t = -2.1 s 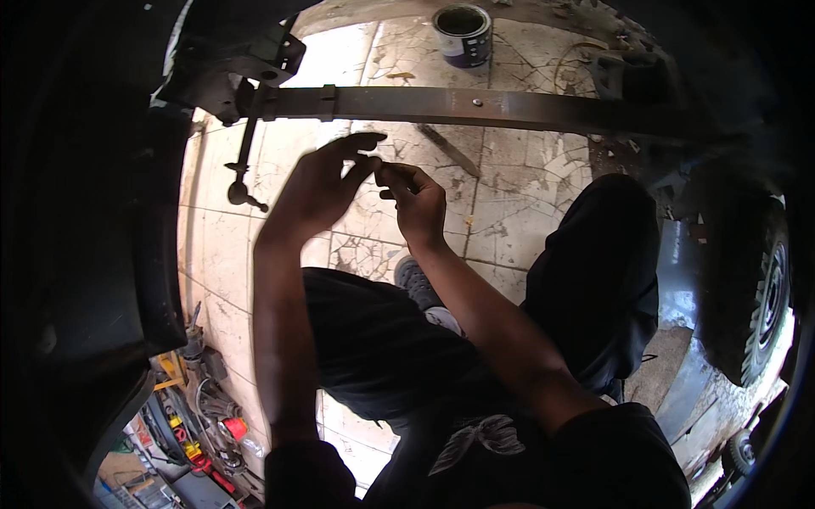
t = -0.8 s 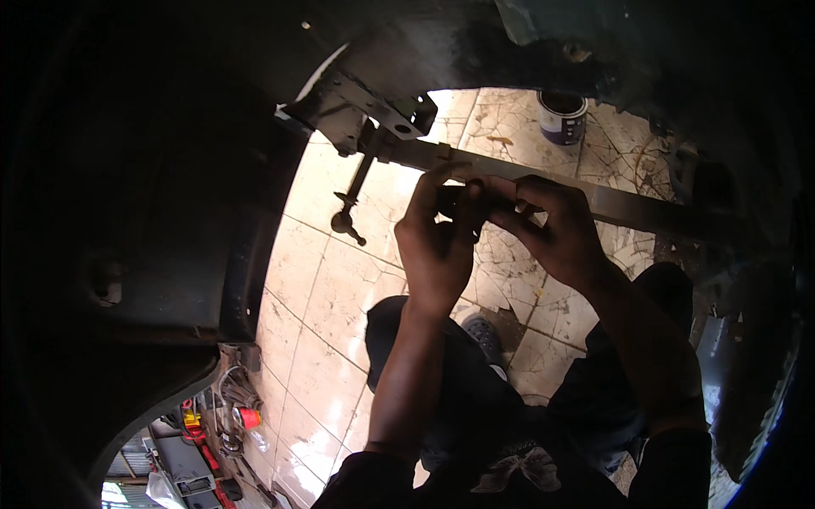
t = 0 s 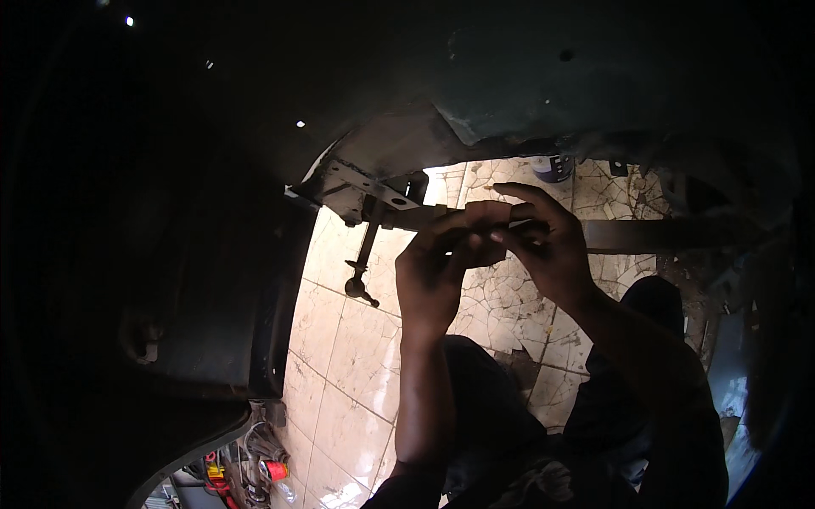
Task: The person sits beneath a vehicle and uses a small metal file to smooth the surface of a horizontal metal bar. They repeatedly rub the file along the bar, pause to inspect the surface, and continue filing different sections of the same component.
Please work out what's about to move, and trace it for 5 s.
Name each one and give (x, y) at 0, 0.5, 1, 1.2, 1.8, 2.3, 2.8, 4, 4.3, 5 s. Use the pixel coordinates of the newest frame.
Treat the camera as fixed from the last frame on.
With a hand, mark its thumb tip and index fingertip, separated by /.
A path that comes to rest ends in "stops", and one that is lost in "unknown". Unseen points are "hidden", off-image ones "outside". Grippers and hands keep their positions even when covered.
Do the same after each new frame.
small piece of reddish-brown sandpaper: (485, 229) (493, 246) (511, 238) (508, 249) (515, 255) (512, 257) (514, 260) (536, 305) (550, 307) (552, 317)
left hand: (478, 238)/(474, 212) (482, 246)/(480, 218) (510, 270)/(500, 217) (496, 270)/(488, 222) (505, 275)/(496, 230) (505, 275)/(504, 248) (503, 271)/(504, 248) (528, 313)/(536, 300) (541, 314)/(547, 305) (539, 324)/(545, 323)
right hand: (492, 236)/(501, 192) (504, 258)/(500, 219) (523, 249)/(526, 204) (522, 263)/(528, 208) (517, 276)/(511, 241) (521, 273)/(517, 242) (520, 274)/(515, 250) (544, 312)/(544, 304) (556, 313)/(559, 307) (555, 318)/(563, 313)

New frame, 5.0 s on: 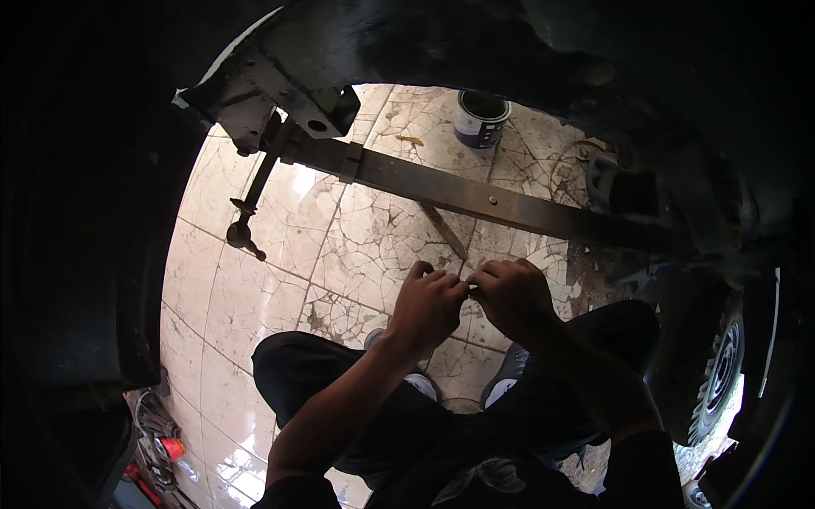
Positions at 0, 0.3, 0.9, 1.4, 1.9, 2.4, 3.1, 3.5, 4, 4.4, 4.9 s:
small piece of reddish-brown sandpaper: (470, 290) (470, 304) (484, 308) (485, 305) (482, 311) (475, 311) (471, 316) (479, 307) (481, 311) (478, 306) (478, 302)
left hand: (454, 297)/(461, 296) (450, 309)/(458, 311) (462, 312)/(469, 311) (467, 313)/(468, 315) (459, 314)/(462, 323) (457, 315)/(459, 312) (461, 323)/(457, 317) (469, 313)/(468, 305) (461, 314)/(460, 310) (469, 312)/(469, 308) (470, 308)/(463, 310)
right hand: (473, 292)/(482, 287) (470, 308)/(480, 297) (483, 311)/(493, 306) (485, 307)/(492, 304) (478, 319)/(490, 310) (474, 317)/(488, 311) (475, 323)/(487, 318) (483, 314)/(494, 311) (478, 319)/(489, 309) (480, 311)/(490, 304) (483, 306)/(487, 295)

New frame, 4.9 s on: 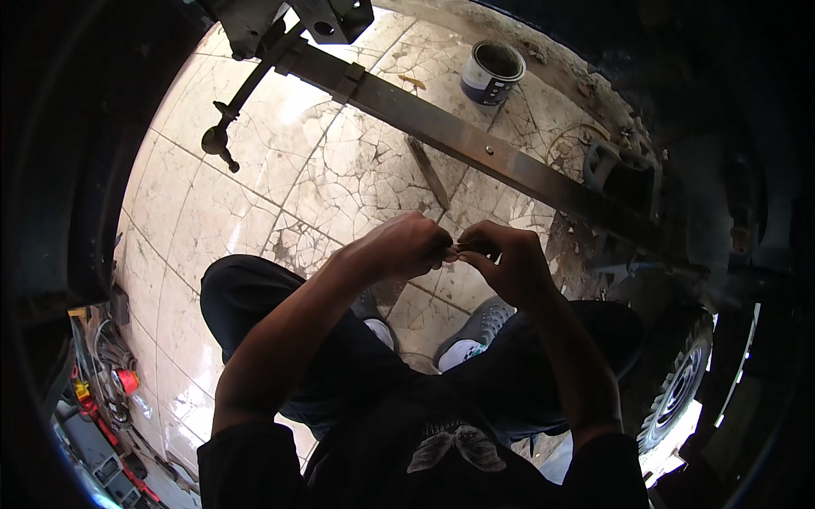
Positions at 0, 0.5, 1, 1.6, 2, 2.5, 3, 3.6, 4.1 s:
small piece of reddish-brown sandpaper: (456, 249) (466, 234) (479, 211) (502, 145) (473, 137) (472, 146) (475, 148) stops
left hand: (447, 254)/(438, 257) (464, 230)/(447, 243) (484, 202)/(469, 218) (443, 178)/(430, 190) (433, 126)/(422, 120) (424, 111)/(423, 94) (427, 123)/(425, 94) (428, 145)/(419, 94) (428, 134)/(424, 96)
right hand: (462, 255)/(467, 243) (466, 240)/(471, 234) (478, 215)/(484, 205) (494, 146)/(500, 141) (467, 138)/(468, 132) (466, 147)/(468, 142) stops

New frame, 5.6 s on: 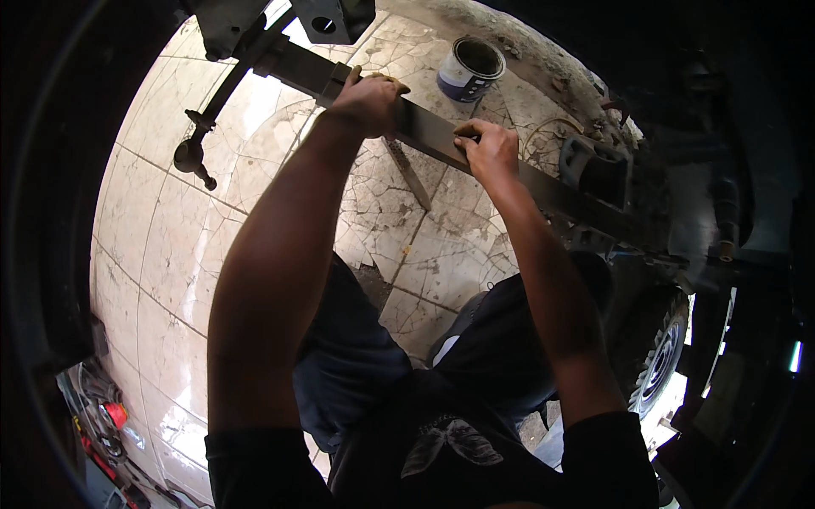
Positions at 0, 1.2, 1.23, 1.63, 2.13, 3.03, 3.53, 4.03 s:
small piece of reddish-brown sandpaper: (463, 136) (470, 133) (470, 132) (461, 139) (468, 156) (454, 187) (470, 134) (470, 141)
left hand: (390, 125)/(402, 91) (382, 97)/(377, 87) (383, 97)/(378, 87) (382, 95)/(377, 87) (384, 79)/(372, 82) (390, 71)/(368, 86) stops
right hand: (455, 140)/(456, 131) (460, 136)/(463, 129) (459, 135)/(463, 128) (455, 142)/(459, 134) (460, 156)/(465, 150) (450, 181)/(450, 171) (462, 136)/(464, 127) (462, 142)/(464, 136)

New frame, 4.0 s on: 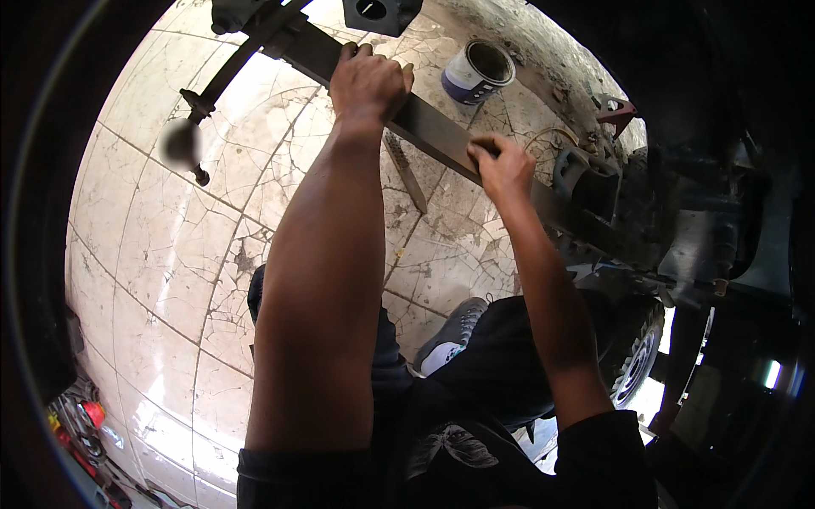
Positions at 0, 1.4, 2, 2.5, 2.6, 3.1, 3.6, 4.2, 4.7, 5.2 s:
small piece of reddish-brown sandpaper: (479, 148) (477, 134) (472, 148) (475, 137) (467, 156) (474, 137) (469, 152) (465, 148) (463, 133) (457, 149)
right hand: (470, 149)/(473, 142) (468, 137)/(470, 130) (466, 145)/(470, 139) (466, 141)/(469, 135) (461, 152)/(464, 144) (466, 142)/(467, 136) (463, 150)/(466, 142) (460, 150)/(460, 142) (458, 138)/(457, 130) (453, 148)/(454, 139)

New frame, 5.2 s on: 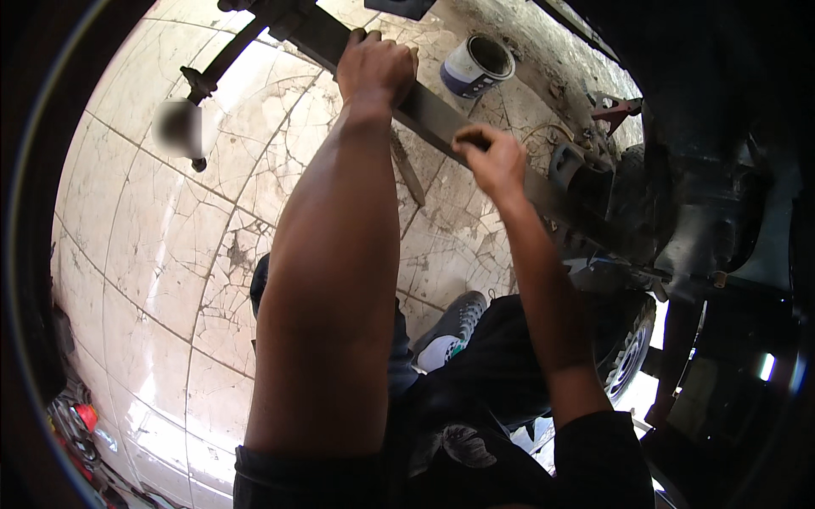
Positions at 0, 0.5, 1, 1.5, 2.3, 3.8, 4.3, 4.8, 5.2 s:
small piece of reddish-brown sandpaper: (465, 141) (453, 126) (440, 113) (416, 95) (498, 149) (471, 128) (514, 204) (478, 288) (504, 301)
left hand: (421, 52)/(395, 67) (420, 48)/(394, 65) (426, 43)/(401, 57) (418, 33)/(398, 40) (421, 26)/(403, 39) (432, 36)/(405, 42) (426, 34)/(401, 38) (419, 76)/(410, 61) (510, 300)/(510, 259)
right hand: (461, 139)/(462, 130) (446, 126)/(447, 119) (442, 121)/(439, 112) (416, 102)/(415, 93) (485, 148)/(485, 140) (459, 125)/(462, 120) (502, 209)/(511, 197) (487, 292)/(480, 277) (505, 316)/(509, 287)

